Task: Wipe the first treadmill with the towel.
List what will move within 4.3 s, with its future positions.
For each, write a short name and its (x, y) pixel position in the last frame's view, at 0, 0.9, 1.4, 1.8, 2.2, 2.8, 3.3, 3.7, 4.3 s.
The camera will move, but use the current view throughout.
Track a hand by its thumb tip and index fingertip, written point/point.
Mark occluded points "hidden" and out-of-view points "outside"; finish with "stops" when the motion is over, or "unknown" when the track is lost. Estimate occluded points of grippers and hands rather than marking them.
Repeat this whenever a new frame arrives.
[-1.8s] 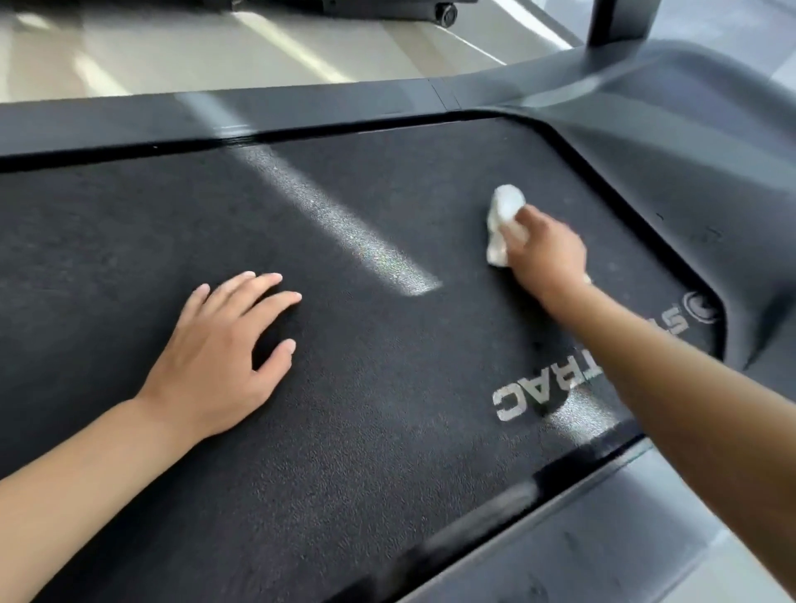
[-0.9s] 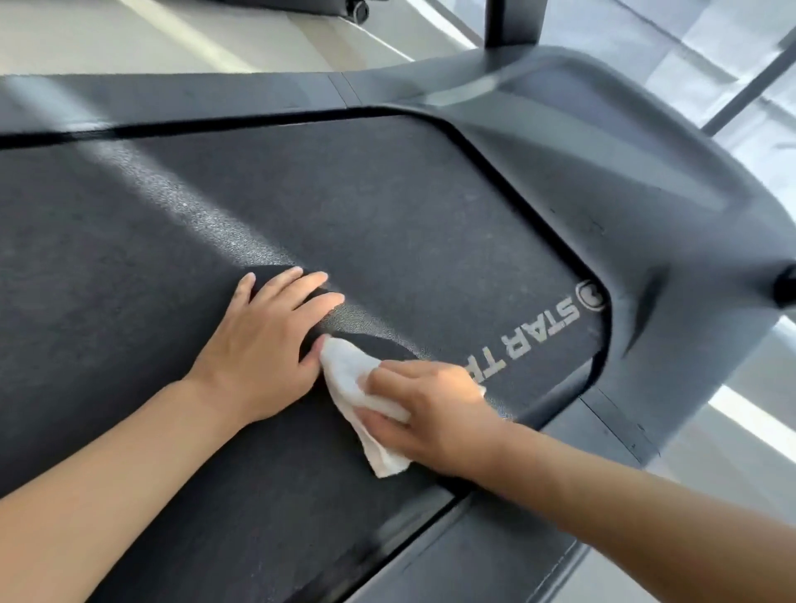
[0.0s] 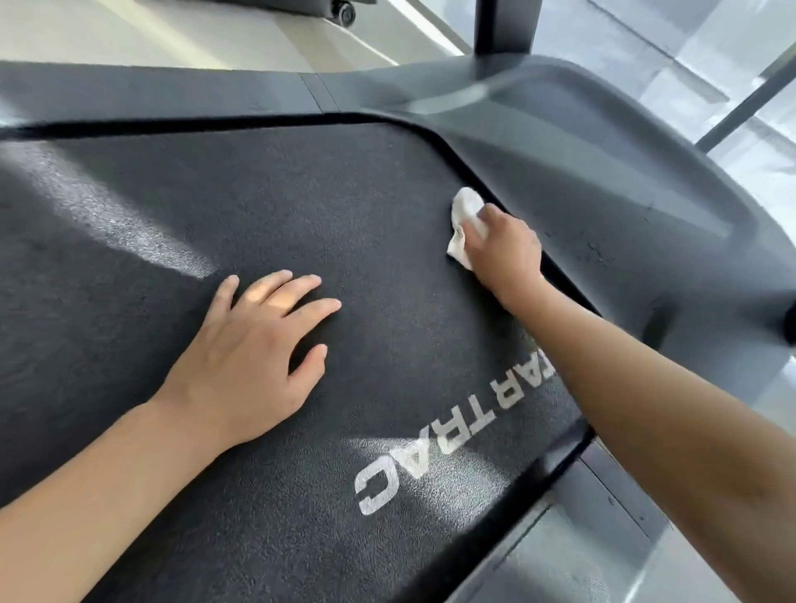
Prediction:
white towel: (466, 226) (307, 186) (405, 154) (294, 245) (410, 282) (470, 297) (508, 303) outside outside
left hand: (320, 349)/(332, 307) (307, 345)/(324, 310) (231, 319)/(253, 287) (219, 313)/(236, 280) (287, 323)/(304, 292) (295, 318)/(310, 289) (149, 445)/(193, 381) (21, 484)/(85, 400) outside
right hand: (466, 221)/(476, 228) (311, 186)/(322, 186) (411, 152)/(420, 158) (289, 250)/(304, 249) (410, 285)/(427, 290) (469, 299)/(490, 304) (504, 304)/(517, 304) outside outside

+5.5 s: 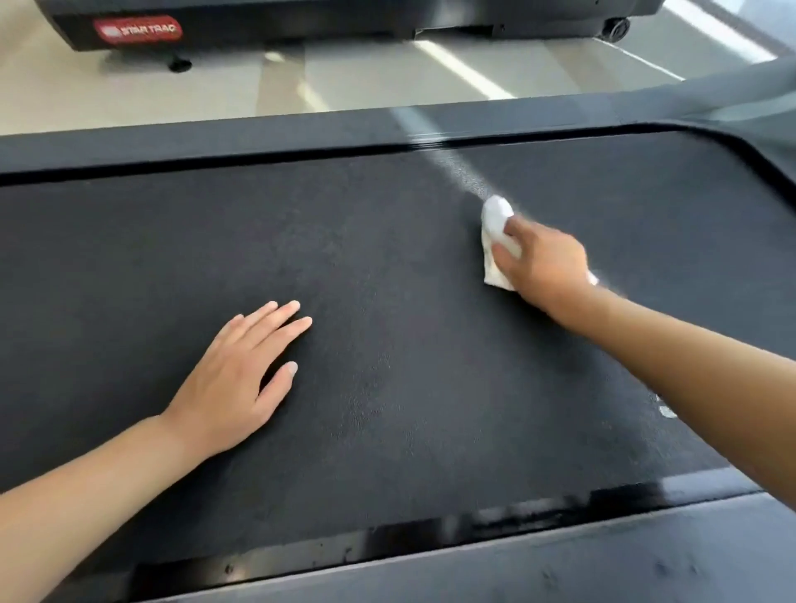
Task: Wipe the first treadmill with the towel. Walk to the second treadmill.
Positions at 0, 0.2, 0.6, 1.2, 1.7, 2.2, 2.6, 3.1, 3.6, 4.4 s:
white towel: (500, 242) (327, 446) (540, 198) (454, 236) (189, 554) (503, 423) (437, 247) (467, 275) (357, 354) (273, 362)
left hand: (289, 361)/(305, 319) (287, 366)/(304, 325) (274, 382)/(295, 339) (273, 384)/(293, 340) (210, 372)/(232, 334) (258, 378)/(282, 341) (291, 361)/(310, 329) (292, 361)/(311, 327) (286, 362)/(301, 329) outside
right hand: (497, 242)/(509, 242) (328, 458)/(346, 440) (544, 191)/(553, 188) (451, 235)/(458, 221) (194, 578)/(201, 551) (506, 426)/(492, 405) (437, 241)/(451, 237) (464, 273)/(471, 261) (357, 364)/(366, 355) (265, 357)/(292, 337)

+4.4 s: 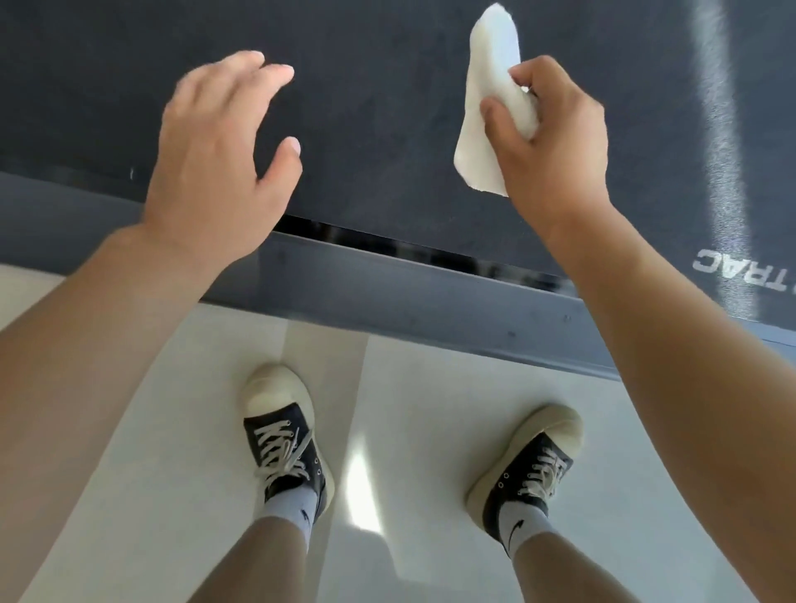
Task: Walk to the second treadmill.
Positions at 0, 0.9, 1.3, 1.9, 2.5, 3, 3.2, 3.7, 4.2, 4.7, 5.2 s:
white towel: (493, 106) outside outside hidden hidden hidden hidden hidden hidden hidden hidden
left hand: (285, 138)/(277, 73) outside outside unknown
right hand: (500, 98)/(510, 88) outside outside unknown

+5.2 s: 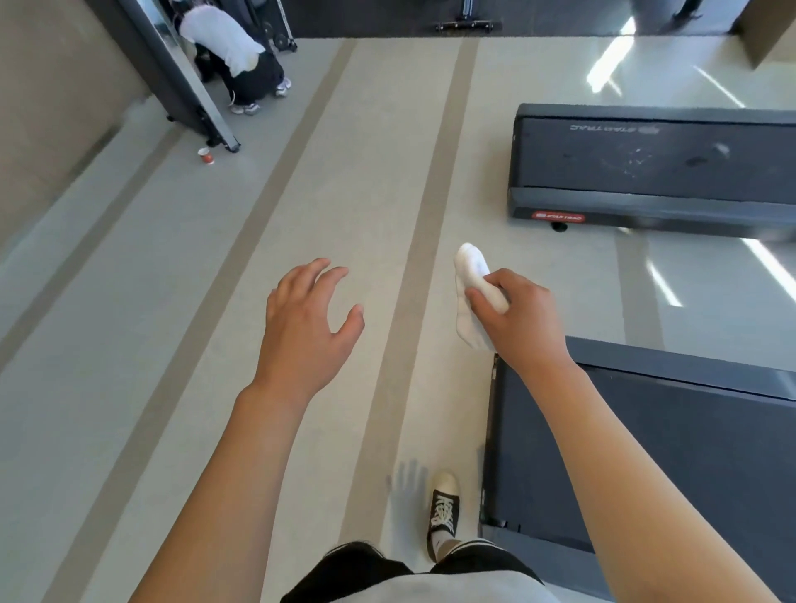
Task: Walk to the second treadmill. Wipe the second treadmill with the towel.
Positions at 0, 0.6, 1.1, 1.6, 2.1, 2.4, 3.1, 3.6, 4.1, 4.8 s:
white towel: (474, 293) (536, 208) (510, 109) (531, 60) (582, 22) (594, 3) outside outside outside outside
left hand: (354, 305)/(343, 274) (437, 184)/(433, 163) (419, 83)/(421, 72) (452, 37)/(458, 27) outside outside outside outside outside outside
right hand: (476, 290)/(478, 292) (537, 202)/(541, 207) (512, 104)/(515, 116) (532, 54)/(534, 63) (585, 17)/(588, 26) outside/(599, 7) outside outside outside outside

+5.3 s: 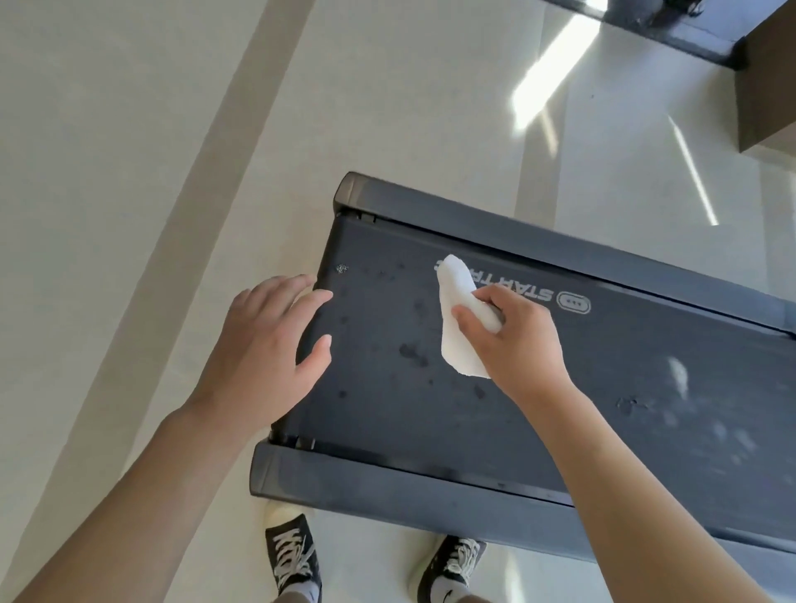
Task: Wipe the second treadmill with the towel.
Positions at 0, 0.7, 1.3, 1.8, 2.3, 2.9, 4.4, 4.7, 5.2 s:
white towel: (461, 316) (381, 274) (323, 345) (305, 319) (352, 248) (311, 284) (386, 397) (443, 304) (477, 274)
left hand: (322, 336)/(321, 303) (328, 340)/(329, 323) (297, 335)/(303, 330) (290, 332)/(297, 329) (296, 325)/(306, 313) (271, 338)/(279, 332) (362, 338)/(372, 326) (362, 337)/(370, 323) (357, 338)/(365, 320)
right hand: (465, 310)/(470, 310) (379, 272)/(380, 264) (322, 356)/(324, 350) (305, 317)/(311, 315) (347, 247)/(355, 245) (296, 285)/(308, 282) (394, 393)/(399, 386) (438, 306)/(451, 306) (473, 272)/(482, 270)

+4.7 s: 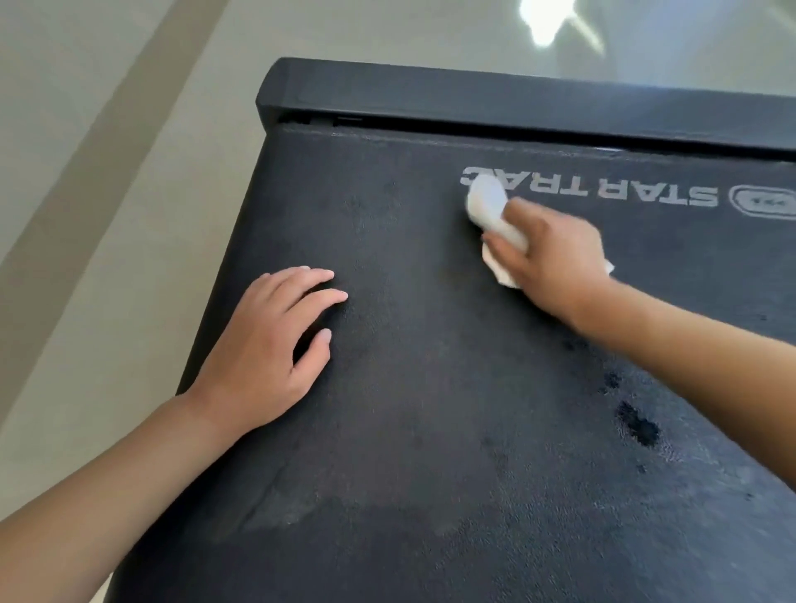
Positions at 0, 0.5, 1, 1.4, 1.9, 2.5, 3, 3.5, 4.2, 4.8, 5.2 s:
white towel: (496, 226) (554, 160) (475, 196) (322, 471) (297, 465) (303, 495) (284, 348) (596, 275) (587, 436) (570, 369) (677, 192)
left hand: (321, 330)/(338, 298) (310, 333)/(328, 294) (304, 328)/(319, 293) (292, 332)/(306, 295) (279, 338)/(296, 304) (275, 338)/(293, 307) (231, 317)/(250, 285) (430, 319)/(450, 300) (491, 395)/(496, 347) (502, 411)/(508, 358) (500, 413)/(509, 362)
right hand: (485, 229)/(514, 228) (546, 152)/(563, 153) (452, 221)/(465, 215) (344, 488)/(353, 473) (328, 490)/(330, 468) (338, 532)/(339, 510) (287, 364)/(305, 348) (591, 279)/(624, 292) (585, 456)/(615, 449) (574, 375)/(587, 369) (690, 193)/(686, 185)

